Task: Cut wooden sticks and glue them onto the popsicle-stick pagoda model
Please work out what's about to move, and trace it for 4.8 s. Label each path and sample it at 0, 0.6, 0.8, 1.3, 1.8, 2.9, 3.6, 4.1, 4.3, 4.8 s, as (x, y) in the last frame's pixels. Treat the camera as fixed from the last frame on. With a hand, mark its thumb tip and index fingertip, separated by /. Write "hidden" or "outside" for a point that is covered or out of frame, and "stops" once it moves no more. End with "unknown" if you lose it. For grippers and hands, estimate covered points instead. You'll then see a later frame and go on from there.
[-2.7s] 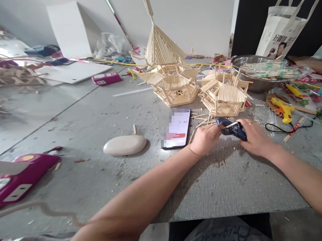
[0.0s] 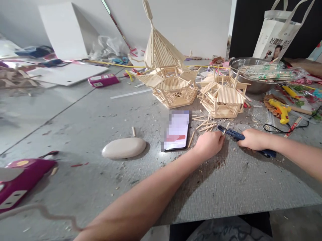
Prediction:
blue ratchet cutter: (238, 137) (242, 132) (242, 123) (238, 125) stops
short wooden stick: (226, 129) (221, 133) hidden hidden hidden (215, 108) (213, 102) (211, 99) stops
left hand: (223, 137)/(219, 143) (221, 138)/(217, 142) (223, 132)/(215, 137) (218, 122)/(217, 122) (217, 122)/(217, 122) (215, 114)/(216, 115) (219, 103)/(216, 111) (218, 99)/(217, 107) (218, 99)/(217, 107) (216, 98)/(219, 105)
right hand: (239, 143)/(243, 147) (242, 140)/(247, 141) (245, 131)/(248, 126) (244, 132)/(244, 125) (243, 131)/(244, 122) stops

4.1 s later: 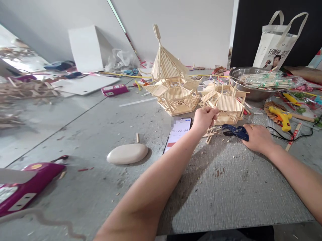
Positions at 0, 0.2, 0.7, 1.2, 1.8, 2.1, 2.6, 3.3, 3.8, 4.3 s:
blue ratchet cutter: (237, 132) (237, 132) (237, 132) (237, 132) (241, 126) (243, 126) (239, 134) (238, 134) stops
short wooden stick: (212, 107) (212, 107) (214, 107) (214, 107) (222, 114) (228, 122) (229, 134) (228, 134) stops
left hand: (218, 107)/(217, 115) (218, 107)/(217, 114) (216, 106)/(219, 112) (217, 105)/(219, 113) (224, 116)/(223, 121) (230, 126)/(229, 132) (229, 141)/(231, 147) (227, 140)/(228, 148) stops
right hand: (243, 138)/(244, 127) (243, 138)/(244, 127) (242, 138)/(244, 128) (242, 139)/(244, 128) (246, 134)/(245, 123) (245, 134)/(243, 121) (241, 142)/(240, 128) (242, 141)/(239, 128) (241, 142)/(240, 130) (242, 142)/(241, 136)

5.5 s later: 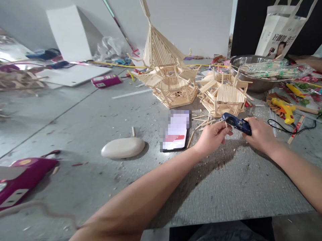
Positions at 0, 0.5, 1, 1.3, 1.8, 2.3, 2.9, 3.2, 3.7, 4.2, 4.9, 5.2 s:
blue ratchet cutter: (238, 124) (260, 114) (269, 113) (263, 112) (238, 125) (236, 127) (236, 128) (235, 128) (237, 124) (236, 126) (235, 128) (239, 121)
short wooden stick: (226, 125) (234, 133) (245, 149) (236, 133) (227, 123) (225, 126) (224, 129) (223, 130) (227, 126) (225, 125) (223, 130) (226, 124)
left hand: (230, 128)/(231, 135) (239, 138)/(239, 142) (248, 157)/(249, 160) (240, 138)/(241, 143) (226, 130)/(230, 131) (224, 133)/(228, 137) (224, 133)/(229, 138) (224, 133)/(229, 138) (232, 130)/(233, 136) (229, 131)/(231, 136) (226, 134)/(230, 140) (231, 129)/(228, 136)
right hand: (244, 131)/(243, 122) (250, 120)/(245, 120) (261, 112)/(257, 117) (250, 121)/(249, 112) (244, 133)/(240, 118) (243, 135)/(240, 123) (243, 136)/(241, 128) (243, 136)/(242, 129) (243, 133)/(243, 129) (243, 134)/(241, 122) (242, 136)/(242, 130) (243, 129)/(246, 123)

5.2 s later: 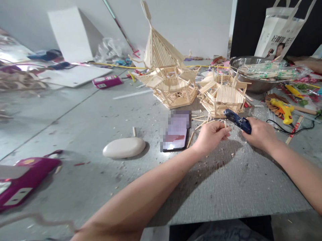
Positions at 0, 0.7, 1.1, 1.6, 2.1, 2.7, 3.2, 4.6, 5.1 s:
blue ratchet cutter: (238, 121) (238, 126) (256, 120) (246, 129) (250, 131) (239, 127) (237, 131) stops
short wooden stick: (225, 125) (219, 114) (229, 131) (233, 138) (235, 136) (228, 127) (224, 130) stops
left hand: (230, 129)/(227, 136) (223, 118)/(216, 126) (231, 134)/(224, 142) (234, 142)/(229, 146) (235, 139)/(236, 143) (228, 131)/(227, 132) (224, 131)/(226, 133) (226, 133)/(226, 137) (224, 131)/(224, 136)
right hand: (242, 129)/(245, 123) (236, 134)/(244, 123) (244, 128)/(244, 127) (238, 136)/(236, 131) (239, 138)/(237, 132) (244, 135)/(239, 120) (243, 137)/(238, 125) stops

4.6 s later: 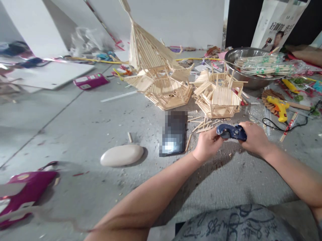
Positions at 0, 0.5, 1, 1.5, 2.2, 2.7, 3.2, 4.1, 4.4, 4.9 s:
right hand: (241, 137)/(237, 128) (241, 137)/(236, 126) (241, 137)/(237, 128) (241, 137)/(238, 130) (241, 137)/(239, 130) (239, 136)/(238, 127) (240, 137)/(239, 131) (239, 135)/(235, 122) (239, 136)/(235, 125) (240, 135)/(237, 127)

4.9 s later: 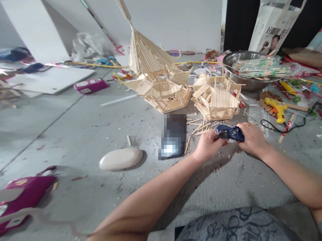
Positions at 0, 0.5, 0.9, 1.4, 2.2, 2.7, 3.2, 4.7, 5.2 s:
blue ratchet cutter: (231, 133) (232, 133) (237, 123) (233, 130) stops
short wooden stick: (220, 135) (222, 135) (222, 129) (215, 120) (208, 106) (208, 103) (208, 102) (209, 105) (209, 105)
left hand: (227, 138)/(227, 141) (230, 140)/(229, 141) (226, 133)/(223, 133) (219, 122)/(216, 126) (212, 104)/(207, 111) (212, 102)/(206, 111) (213, 101)/(207, 110) (212, 106)/(210, 113) (212, 105)/(211, 113)
right hand: (239, 137)/(236, 129) (238, 137)/(238, 133) (240, 130)/(241, 117) (231, 138)/(236, 121) (235, 123)/(234, 119) (224, 112)/(220, 108) (219, 110)/(211, 100) stops

